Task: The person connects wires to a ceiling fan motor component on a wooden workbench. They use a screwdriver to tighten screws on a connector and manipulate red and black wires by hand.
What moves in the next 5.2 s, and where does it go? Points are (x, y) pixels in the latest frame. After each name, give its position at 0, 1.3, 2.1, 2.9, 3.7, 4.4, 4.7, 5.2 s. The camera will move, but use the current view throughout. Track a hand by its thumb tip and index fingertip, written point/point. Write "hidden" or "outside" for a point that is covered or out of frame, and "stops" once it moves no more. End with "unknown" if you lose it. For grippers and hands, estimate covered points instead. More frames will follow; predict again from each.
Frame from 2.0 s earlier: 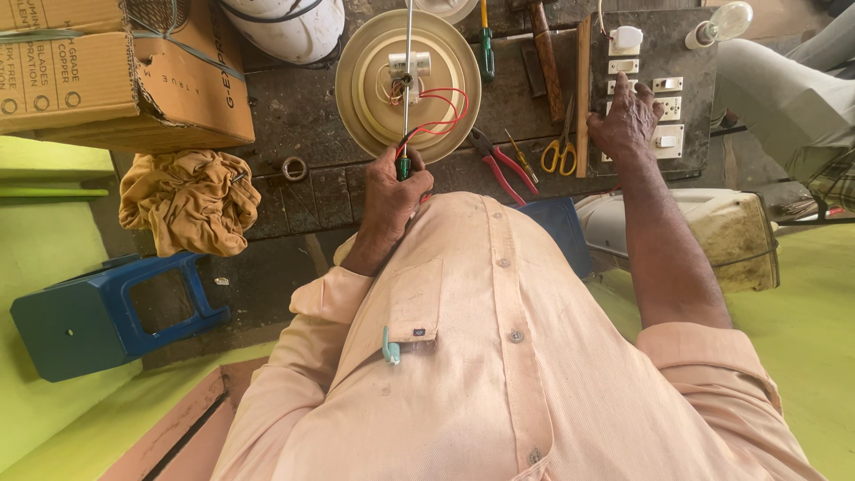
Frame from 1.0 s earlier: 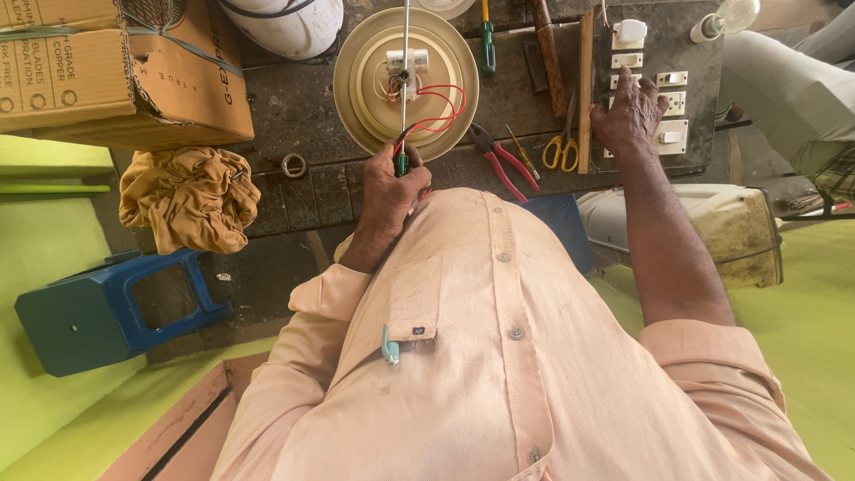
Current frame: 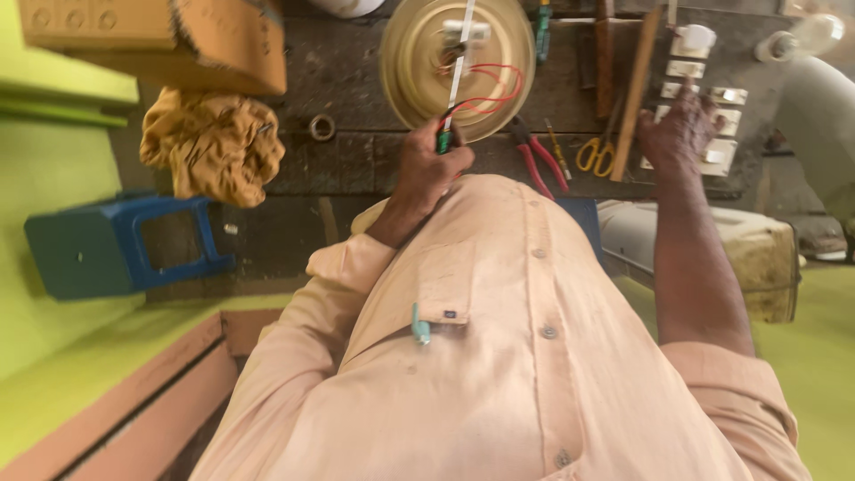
round cream ceiling fan motor: (457, 64) (460, 60) (468, 55) (473, 55) (473, 52) (472, 58) stops
long green-handled screwdriver: (456, 83) (458, 77) (465, 72) stops
left hand: (468, 151)/(458, 146) (469, 147)/(462, 137) stops
right hand: (644, 115)/(696, 75) (669, 119)/(707, 95) (700, 103)/(710, 118) (760, 119)/(772, 133) (752, 117)/(763, 132) (748, 121)/(756, 133) (744, 123)/(752, 136) (736, 127)/(741, 138)

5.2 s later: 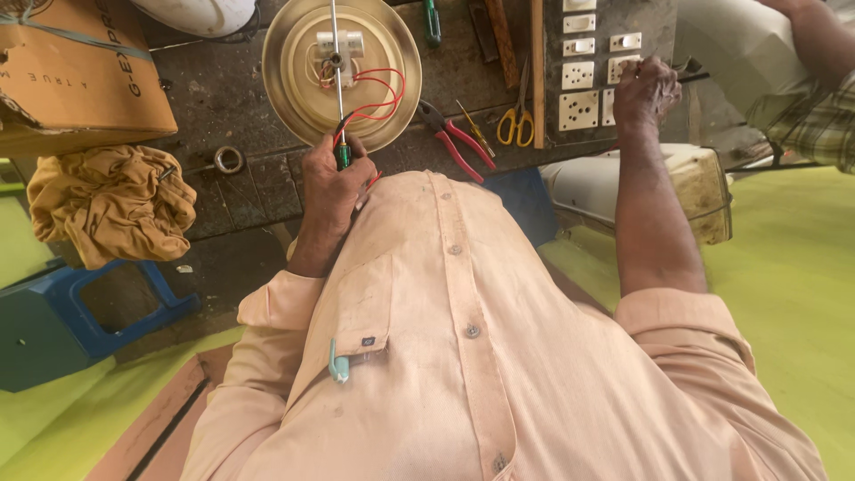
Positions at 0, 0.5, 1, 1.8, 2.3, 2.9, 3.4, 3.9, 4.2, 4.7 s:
round cream ceiling fan motor: (342, 75) (346, 73) (354, 92) (351, 93) (349, 94) (341, 95) (327, 85) stops
long green-handled screwdriver: (339, 90) (344, 90) (345, 95) (337, 100) (336, 104) (342, 104) (340, 118) (343, 119) (347, 130) (362, 178)
red and black wire pair: (378, 107) (381, 113) (370, 139) (354, 135) (354, 132) (356, 133) (359, 135) (359, 134) (350, 133) (335, 134)
left hand: (368, 166)/(361, 156) (371, 169)/(364, 158) (366, 184)/(358, 173) (352, 176)/(344, 171) (353, 172)/(345, 168) (353, 157)/(355, 160) (339, 157)/(358, 166) (352, 158)/(358, 161) (348, 151)/(347, 158) (340, 143)/(341, 156)
right hand: (626, 64)/(634, 74) (560, 72)/(553, 81) (454, 59)/(380, 70) (421, 62)/(372, 64) (410, 59)/(380, 72) (403, 82)/(413, 82) (370, 182)/(370, 178) (358, 187)/(351, 176) (364, 194)/(368, 183) (382, 233)/(393, 224)

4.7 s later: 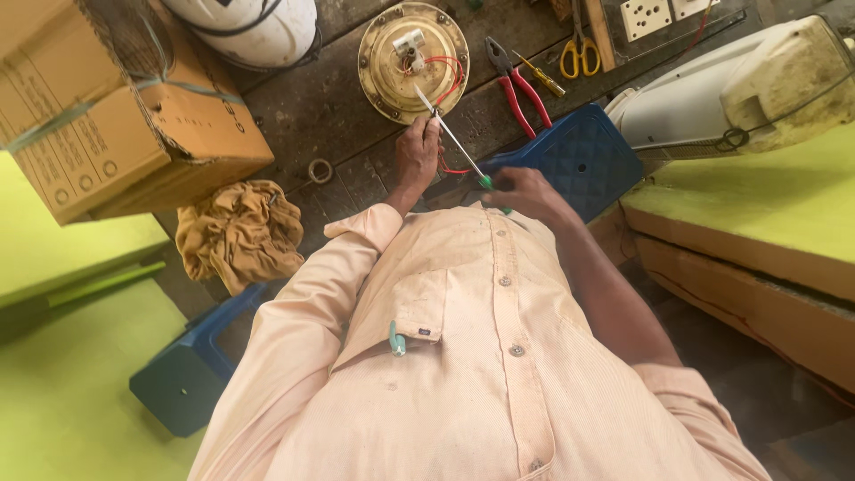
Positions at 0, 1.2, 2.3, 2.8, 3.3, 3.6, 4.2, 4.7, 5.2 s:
round cream ceiling fan motor: (413, 63) (413, 63) (393, 76) (402, 71) (417, 74) stops
long green-handled screwdriver: (461, 150) outside hidden hidden hidden hidden hidden hidden hidden
small yellow tester screwdriver: (540, 75) (540, 75) (503, 73) (452, 90) (465, 82) (465, 77) (457, 81) (460, 75) (463, 75)
red and black wire pair: (442, 102) (440, 68) stops
left hand: (437, 118)/(438, 132) (455, 139)/(453, 144) (385, 125)/(350, 68) (385, 111)/(360, 57) (398, 44)/(388, 24) (396, 44)/(388, 27) (400, 48)/(393, 33) stops
right hand: (489, 200)/(496, 190) (557, 20)/outside (500, 89)/(513, 86) (439, 107)/(440, 102) (438, 95)/(437, 94) (437, 91)/(435, 92) (438, 89)/(427, 95) (437, 88)/(425, 99) (429, 93)/(430, 92)

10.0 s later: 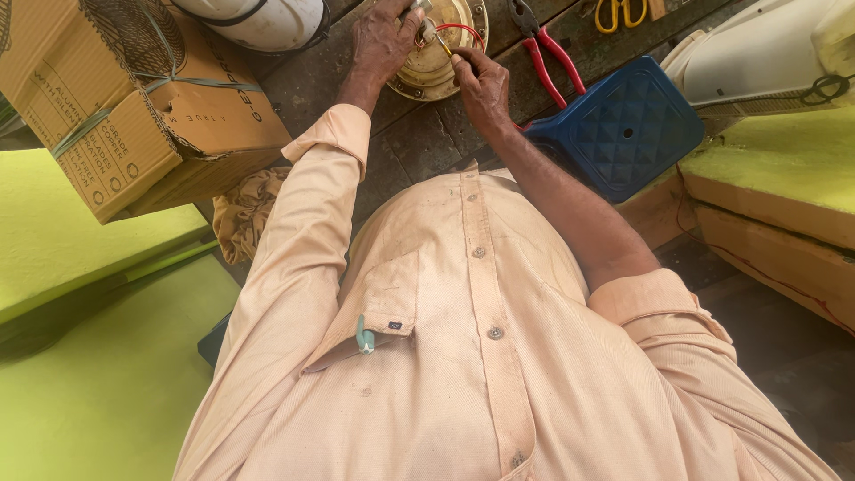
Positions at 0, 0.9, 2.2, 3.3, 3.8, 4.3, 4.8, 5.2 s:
right hand: (457, 57)/(450, 52) (454, 53)/(447, 55) (451, 60)/(446, 48) (444, 65)/(448, 47) (445, 65)/(450, 55) (437, 67)/(444, 51) stops

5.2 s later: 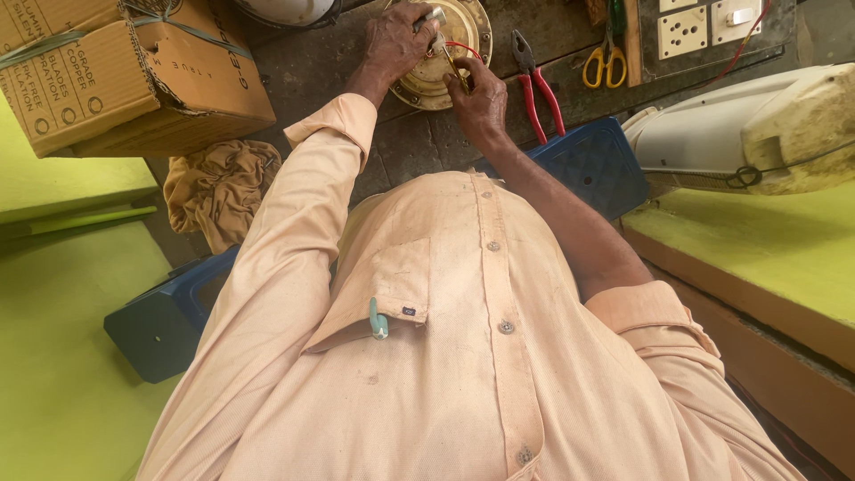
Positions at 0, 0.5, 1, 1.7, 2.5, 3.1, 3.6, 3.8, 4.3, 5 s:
round cream ceiling fan motor: (437, 51) (435, 51) (432, 50) (429, 50) (423, 53) (422, 49) (422, 49) (422, 49) (449, 33) (456, 45)
small yellow tester screwdriver: (457, 71) (479, 69) (483, 62) (487, 52) (483, 21) (537, 7) (507, 46) (490, 64) (477, 71) (480, 56)
red and black wire pair: (470, 49) (470, 49) (471, 58) (471, 57) (472, 38) (508, 25) (482, 66) (465, 79) (427, 30) outside
left hand: (434, 24)/(429, 9) (433, 25)/(427, 9) (432, 24)/(425, 9) (426, 24)/(420, 9) (421, 29)/(415, 15) (425, 37)/(421, 26) (489, 92)/(494, 96) (467, 92)/(473, 95) (439, 11)/(434, 5) outside
right hand: (447, 76)/(457, 62) (468, 82)/(480, 70) (468, 74)/(476, 79) (466, 67)/(475, 67) (475, 42)/(482, 42) (507, 31)/(512, 32) (481, 68)/(483, 68) (476, 77)/(474, 77) (482, 82)/(484, 76) (482, 73)/(489, 61)

